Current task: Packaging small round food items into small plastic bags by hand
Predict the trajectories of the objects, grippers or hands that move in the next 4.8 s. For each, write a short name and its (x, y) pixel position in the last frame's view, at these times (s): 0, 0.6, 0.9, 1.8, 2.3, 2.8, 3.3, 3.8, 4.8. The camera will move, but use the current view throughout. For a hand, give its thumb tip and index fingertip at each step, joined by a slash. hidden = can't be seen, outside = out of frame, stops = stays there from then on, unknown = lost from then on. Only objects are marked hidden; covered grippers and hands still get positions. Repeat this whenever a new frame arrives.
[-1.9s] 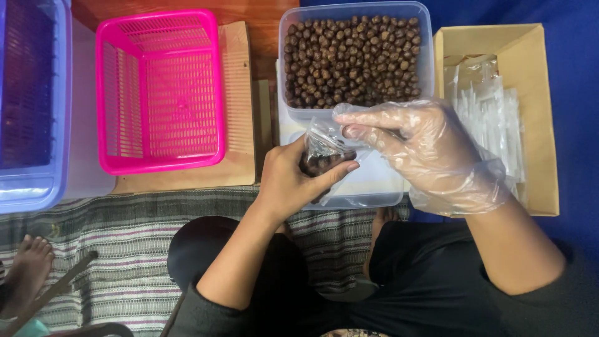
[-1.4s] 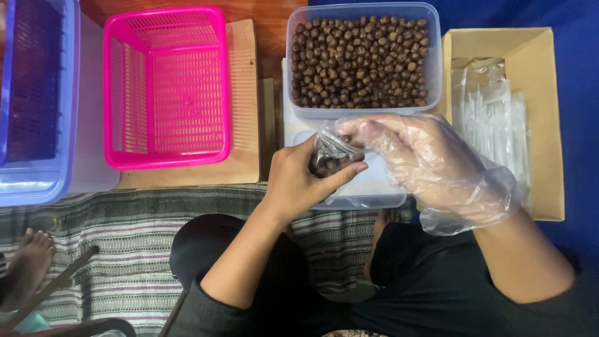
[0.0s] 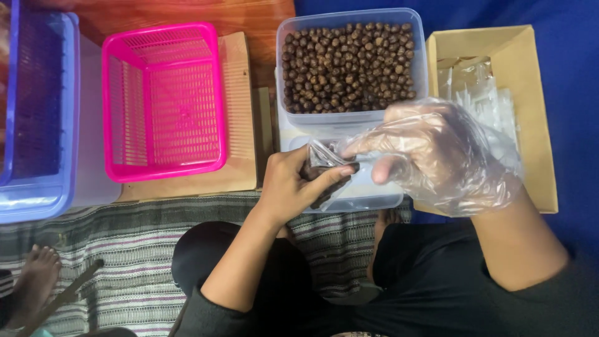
left hand: (348, 173)/(326, 168) (342, 169)/(335, 159) (347, 173)/(325, 164) (344, 165)/(331, 162) (346, 173)/(334, 158) (348, 167)/(338, 158) (354, 169)/(331, 162) (352, 168)/(322, 167) (344, 164)/(330, 156)
right hand: (371, 178)/(347, 146) (371, 169)/(328, 139) (362, 180)/(313, 129) (376, 181)/(328, 120) (378, 181)/(336, 117) (382, 177)/(345, 117) (373, 173)/(328, 114) (363, 184)/(323, 118) (373, 177)/(333, 119)

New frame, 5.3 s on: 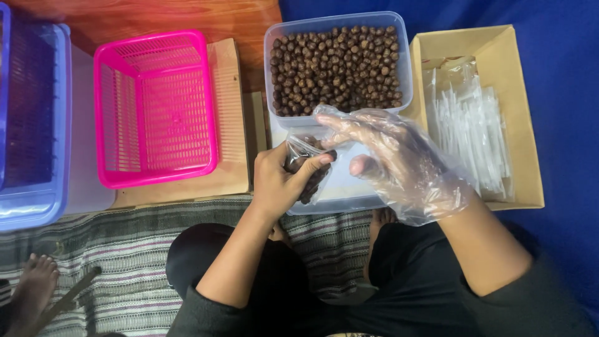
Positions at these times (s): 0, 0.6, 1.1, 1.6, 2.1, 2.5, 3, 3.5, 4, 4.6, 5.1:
small clear zip bag of brown balls: (309, 167) (313, 169) (308, 167) (311, 171) (320, 191) (320, 194) (334, 195) (318, 168) (309, 169) (314, 166) (309, 162)
left hand: (329, 152)/(312, 154) (332, 162)/(320, 154) (323, 154)/(309, 154) (331, 162)/(314, 163) (339, 182)/(323, 173) (333, 174)/(316, 173) (361, 171)/(340, 162) (335, 145)/(325, 136) (325, 150)/(317, 142) (334, 159)/(320, 150) (325, 149)/(321, 135)
right hand: (346, 178)/(317, 124) (329, 168)/(319, 123) (327, 158)/(323, 110) (353, 152)/(317, 114) (349, 152)/(313, 118) (351, 160)/(325, 113) (389, 149)/(334, 95) (365, 111)/(321, 76) (362, 125)/(330, 62) (361, 142)/(320, 86) (391, 138)/(345, 72)

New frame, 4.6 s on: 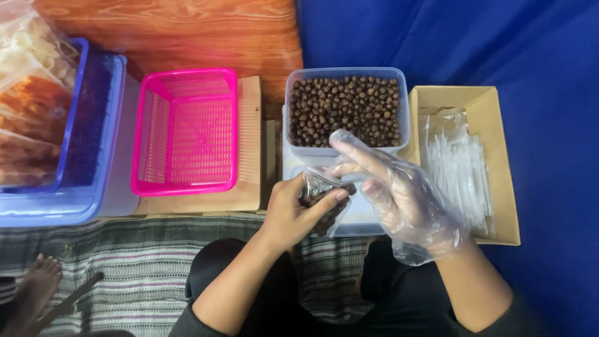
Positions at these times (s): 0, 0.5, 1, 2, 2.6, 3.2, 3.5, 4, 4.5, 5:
small clear zip bag of brown balls: (326, 199) (322, 196) (329, 202) (329, 198) (328, 204) (320, 184) (320, 186) (320, 182) (317, 182) (324, 191)
left hand: (341, 195)/(329, 185) (334, 185)/(331, 173) (339, 195)/(332, 185) (340, 193)/(331, 186) (336, 185)/(332, 186) (346, 186)/(322, 180) (349, 184)/(325, 180) (348, 183)/(325, 179) (344, 180)/(323, 177) (347, 194)/(328, 185)
right hand: (366, 186)/(336, 140) (388, 185)/(356, 130) (411, 182)/(344, 142) (380, 211)/(351, 141) (350, 172)/(327, 144) (357, 114)/(355, 96) (349, 125)/(356, 124) (346, 136)/(349, 125) (352, 135)/(351, 124) (336, 149)/(328, 134)

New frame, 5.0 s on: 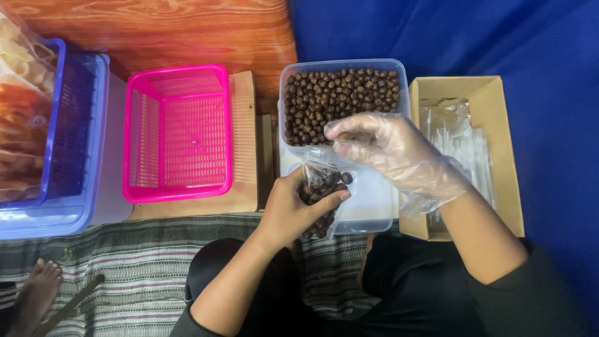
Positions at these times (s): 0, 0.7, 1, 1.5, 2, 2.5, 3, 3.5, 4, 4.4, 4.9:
small clear zip bag of brown balls: (324, 191) (322, 187) (328, 194) (333, 195) (329, 202) (329, 204) (329, 201) (329, 198) (328, 198) (324, 199) (323, 200)
left hand: (348, 195)/(328, 184) (348, 199)/(328, 184) (350, 206)/(332, 187) (353, 212)/(337, 189) (345, 199)/(339, 178) (347, 203)/(337, 186) (348, 201)/(339, 180) (349, 203)/(341, 190) (349, 203)/(339, 188) (346, 200)/(339, 184) (345, 200)/(334, 182)
right hand: (335, 149)/(327, 133) (352, 144)/(338, 135) (352, 149)/(337, 157) (336, 172)/(331, 174) (381, 161)/(344, 157) (369, 194)/(326, 163) (389, 186)/(343, 168) (418, 173)/(344, 138) (405, 180)/(343, 138) (394, 190)/(339, 168) (346, 181)/(336, 175)

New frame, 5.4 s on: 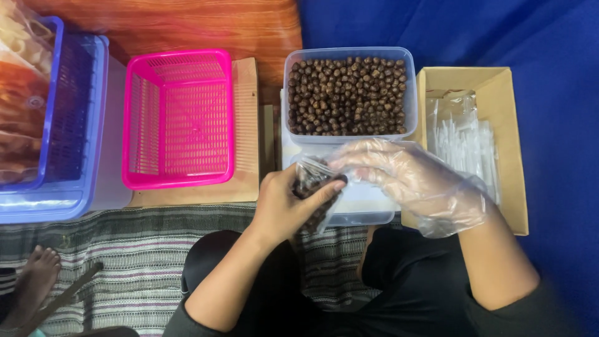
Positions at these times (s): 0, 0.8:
small clear zip bag of brown balls: (317, 191) (303, 178)
left hand: (340, 188)/(324, 178) (332, 169)/(305, 174)
right hand: (354, 175)/(330, 166) (350, 123)/(348, 120)

